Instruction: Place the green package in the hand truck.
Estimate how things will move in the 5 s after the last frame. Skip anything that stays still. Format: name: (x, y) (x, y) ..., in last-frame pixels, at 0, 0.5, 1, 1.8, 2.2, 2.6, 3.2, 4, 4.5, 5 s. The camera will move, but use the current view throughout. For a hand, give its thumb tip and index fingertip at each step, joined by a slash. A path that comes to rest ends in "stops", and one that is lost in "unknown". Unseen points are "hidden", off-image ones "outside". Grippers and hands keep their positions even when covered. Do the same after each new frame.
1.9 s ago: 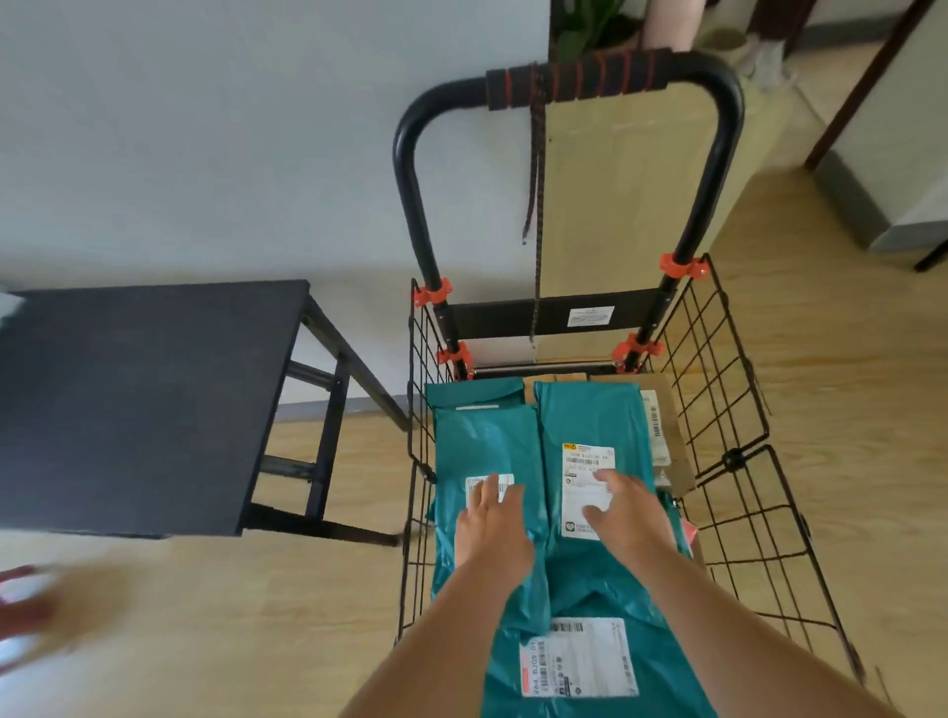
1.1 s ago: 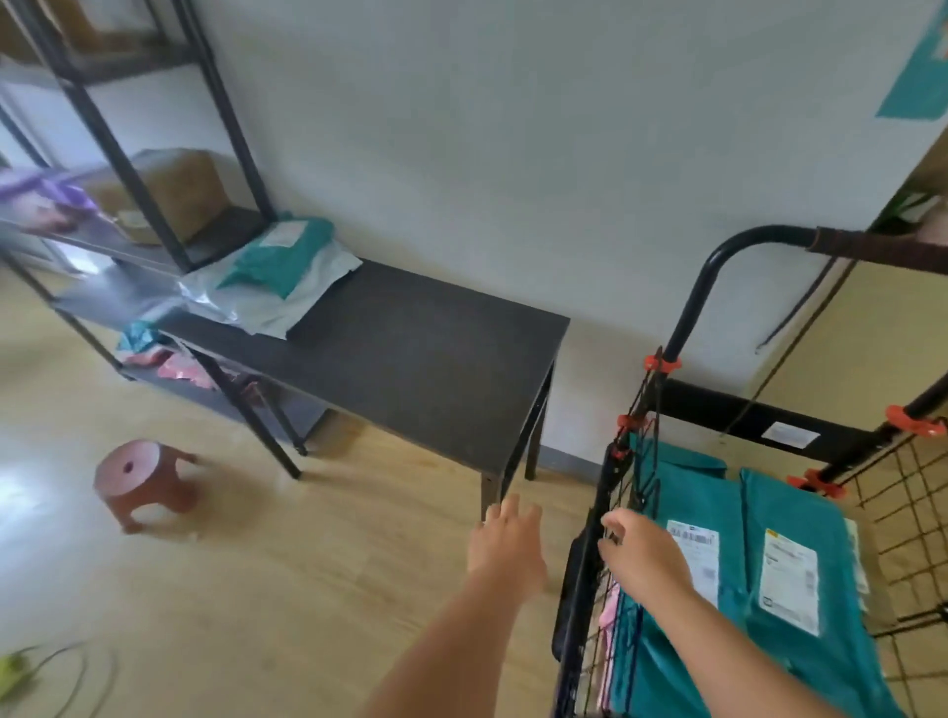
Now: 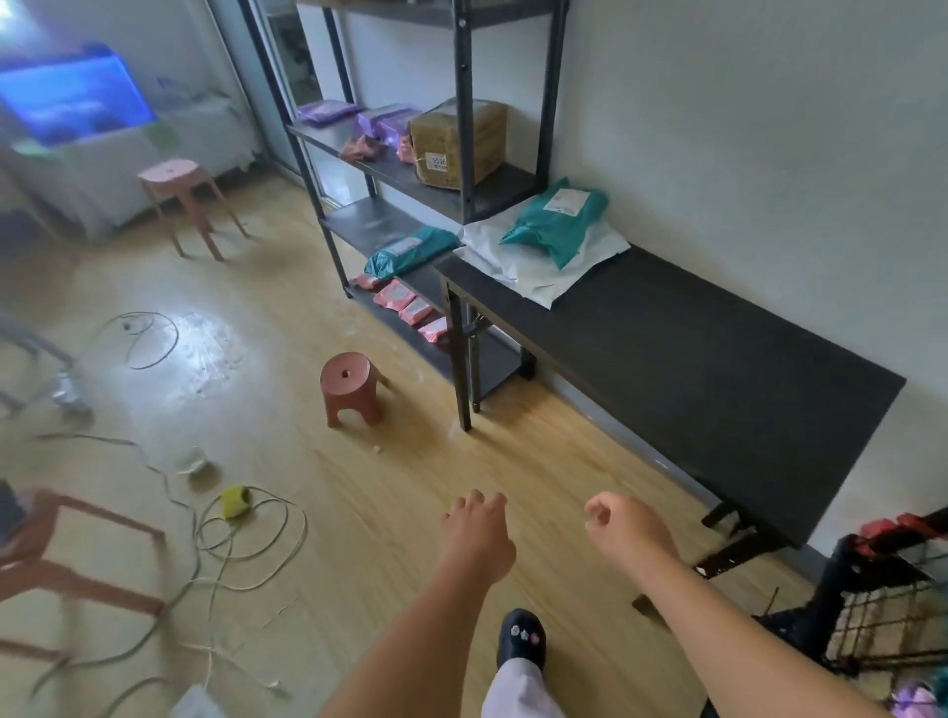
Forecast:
green plastic mailer package: (557, 221) (557, 221) (557, 221) (557, 221) (557, 221) (552, 230) (562, 233) (548, 285) (572, 371) (620, 514)
left hand: (500, 536)/(502, 493) (502, 420)/(502, 397) (490, 371)/(487, 354) (470, 259)/(480, 257) (498, 221)/(507, 217) (530, 209)/(525, 207) (570, 205)/(558, 209) (560, 257)/(558, 259) (590, 347)/(602, 341) (645, 526)/(681, 513)
right hand: (591, 517)/(586, 505) (567, 406)/(562, 404) (570, 358)/(561, 356) (543, 258)/(535, 260) (557, 223)/(565, 218) (575, 214)/(586, 217) (583, 211)/(588, 226) (587, 260)/(608, 274) (629, 372)/(663, 390) (717, 533)/(801, 563)

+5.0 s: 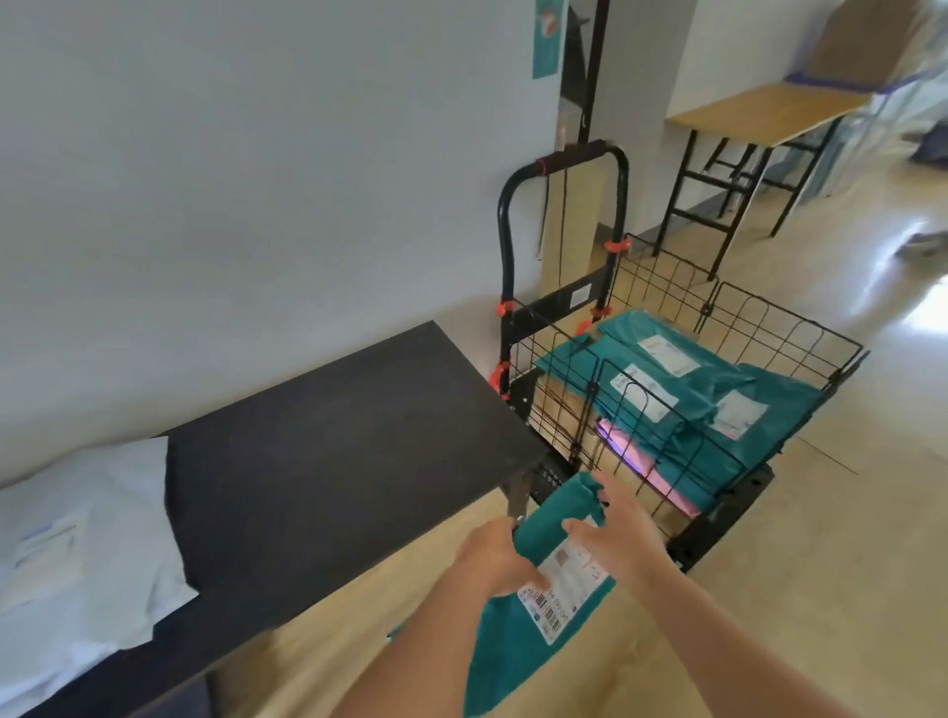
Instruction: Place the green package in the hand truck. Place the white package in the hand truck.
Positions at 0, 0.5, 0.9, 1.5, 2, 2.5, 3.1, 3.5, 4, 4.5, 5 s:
green plastic mailer package: (526, 603) (644, 533) (696, 461) (708, 363) (736, 322) (704, 325) (698, 328) stops
left hand: (549, 584)/(532, 539) (665, 510)/(657, 495) (706, 426)/(697, 425) (694, 338)/(692, 335) (734, 321)/(723, 322) (700, 334)/(697, 329) (673, 361)/(651, 334) (677, 354)/(651, 331) (688, 349)/(657, 328) (678, 356)/(644, 338) (661, 402)/(619, 383)
right hand: (564, 519)/(588, 468) (706, 504)/(738, 453) (745, 435)/(794, 401) (738, 339)/(766, 340) (746, 308)/(743, 304) (711, 326)/(698, 295) (688, 340)/(668, 312) (690, 336)/(675, 314) (699, 331)/(679, 314) (693, 327)/(671, 320) (673, 362)/(646, 354)

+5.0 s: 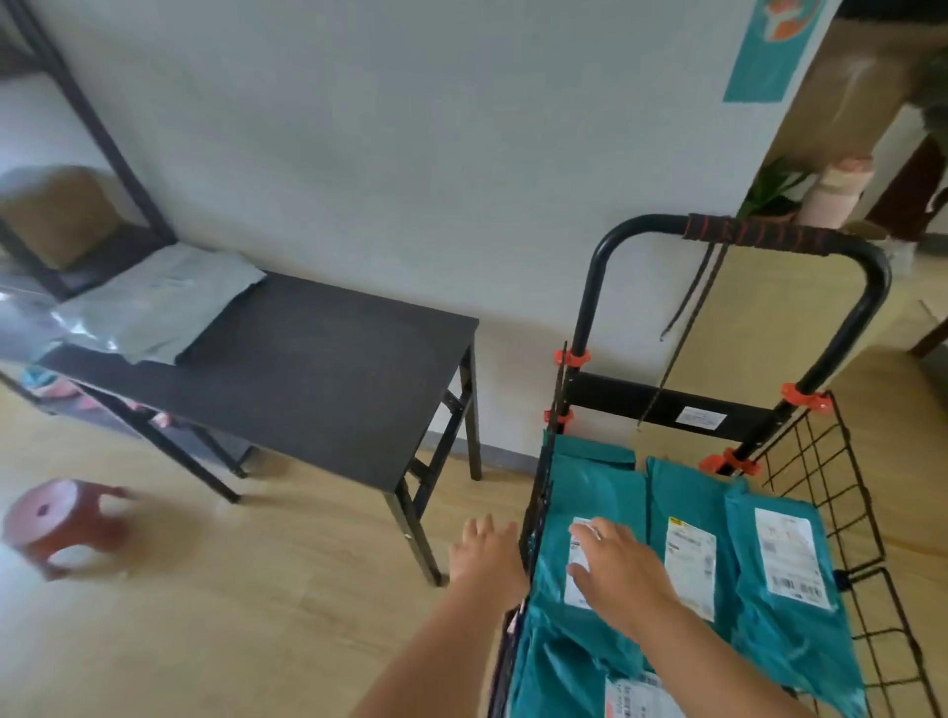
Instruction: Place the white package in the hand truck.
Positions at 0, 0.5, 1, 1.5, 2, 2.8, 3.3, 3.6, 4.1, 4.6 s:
white mailer package with blue-marked label: (160, 301) (160, 301) (160, 301) (160, 301) (160, 301) (160, 301) (168, 307) (170, 304) (203, 296) (248, 327)
left hand: (512, 574)/(511, 514) (299, 627)/(318, 561) (141, 686)/(169, 611) (86, 578)/(110, 532) (116, 461)/(125, 433) (92, 337)/(95, 345) (102, 309)/(105, 321) (100, 314)/(105, 309) (112, 343)/(135, 327) (147, 295)/(157, 305)
right hand: (569, 554)/(570, 519) (375, 592)/(384, 548) (238, 606)/(252, 560) (191, 507)/(201, 492) (193, 411)/(199, 411) (156, 339)/(167, 338) (152, 325)/(184, 325) (148, 293)/(180, 318) (158, 310)/(176, 309) (223, 354)/(226, 343)

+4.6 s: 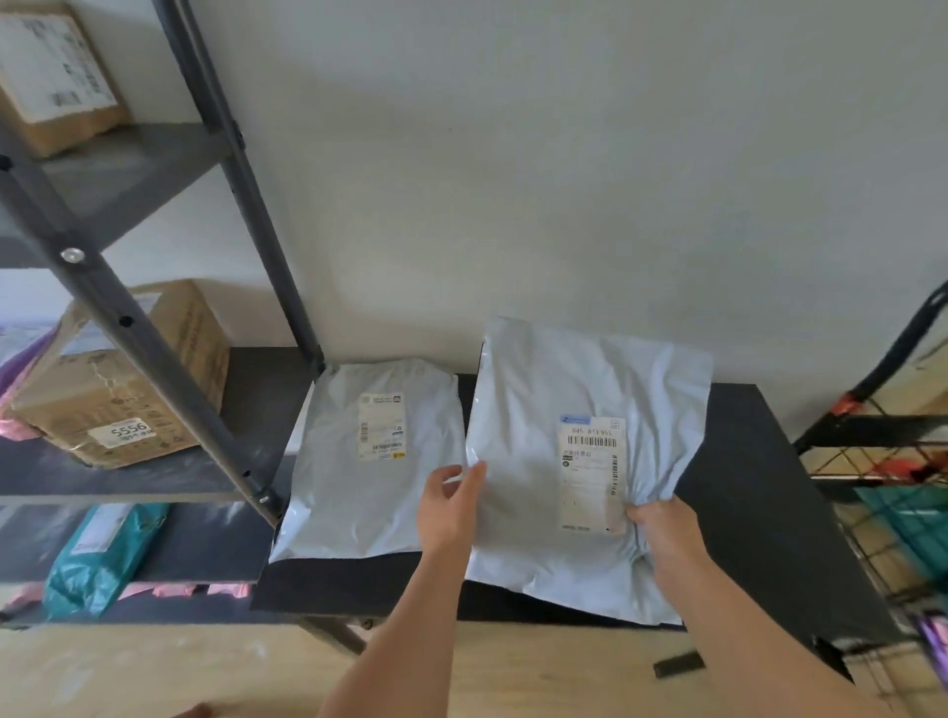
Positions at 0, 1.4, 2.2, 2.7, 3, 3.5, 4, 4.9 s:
white mailer package with blue-marked label: (585, 466) outside outside outside outside outside outside outside
left hand: (477, 464)/(464, 469) outside outside outside outside outside outside outside
right hand: (626, 521)/(624, 505) outside outside outside outside outside outside outside

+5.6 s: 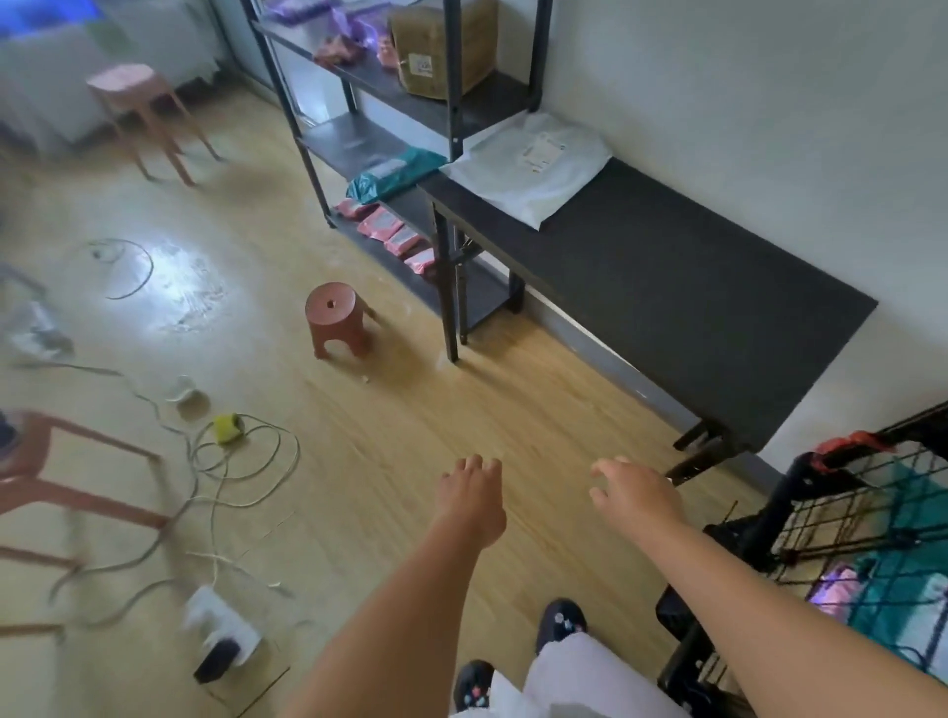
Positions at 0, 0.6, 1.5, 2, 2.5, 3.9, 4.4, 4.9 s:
white mailer package with yellow-marked label: (530, 166) (530, 166) (530, 166) (530, 166) (530, 177) (522, 199) (551, 231) (606, 340)
left hand: (485, 501)/(492, 458) (442, 357)/(446, 335) (450, 176)/(461, 168) (488, 154)/(494, 144) (499, 160)/(496, 141) (483, 172)/(490, 172) (512, 192)/(522, 194) (574, 271)/(583, 277)
right hand: (591, 479)/(591, 459) (537, 333)/(533, 335) (512, 203)/(510, 207) (553, 172)/(568, 168) (574, 175)/(588, 183) (554, 209)/(566, 205) (582, 260)/(586, 256) (634, 396)/(638, 392)

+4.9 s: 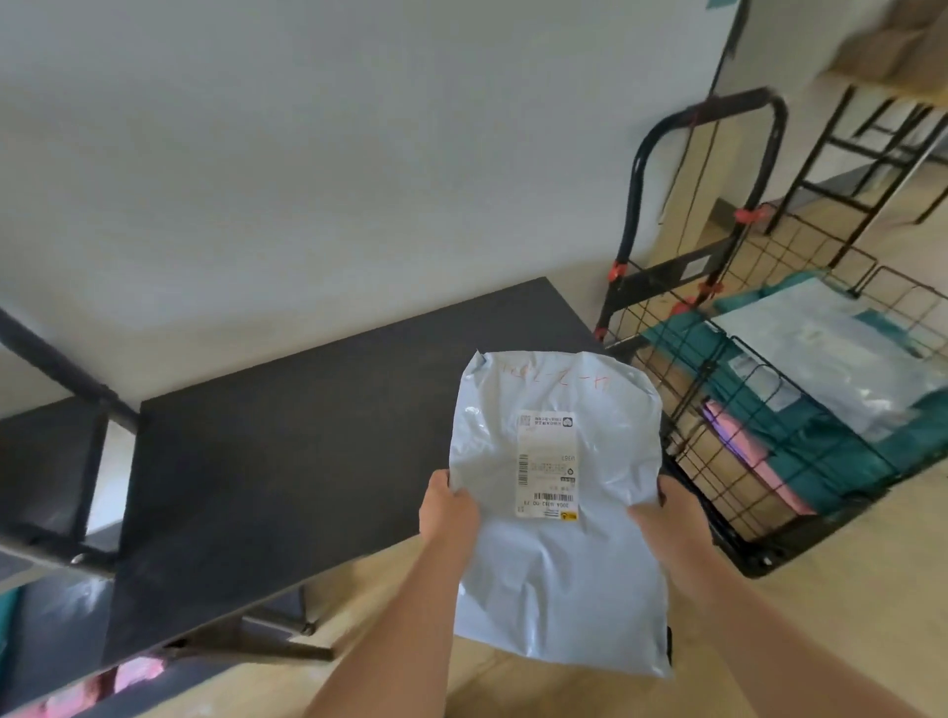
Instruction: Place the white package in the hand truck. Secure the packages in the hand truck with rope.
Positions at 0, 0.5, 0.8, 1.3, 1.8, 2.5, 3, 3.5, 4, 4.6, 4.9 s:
white mailer package with yellow-marked label: (560, 506) (814, 504) (905, 451) outside outside (877, 319) (827, 348) stops
left hand: (453, 497)/(464, 489) (697, 497)/(683, 466) (782, 438)/(773, 421) (877, 360)/(876, 353) (875, 327)/(871, 323) (827, 355)/(804, 339) (776, 367)/(741, 356) (812, 354)/(770, 324) (810, 365)/(769, 344) (781, 225)/(754, 195) (752, 136)/(732, 98)
right hand: (637, 512)/(634, 506) (924, 536)/(922, 520) outside outside outside (928, 306)/(938, 311) (889, 338)/(882, 338) (864, 334)/(838, 315) (864, 332)/(842, 325) (812, 212)/(803, 215) (769, 140)/(757, 141)

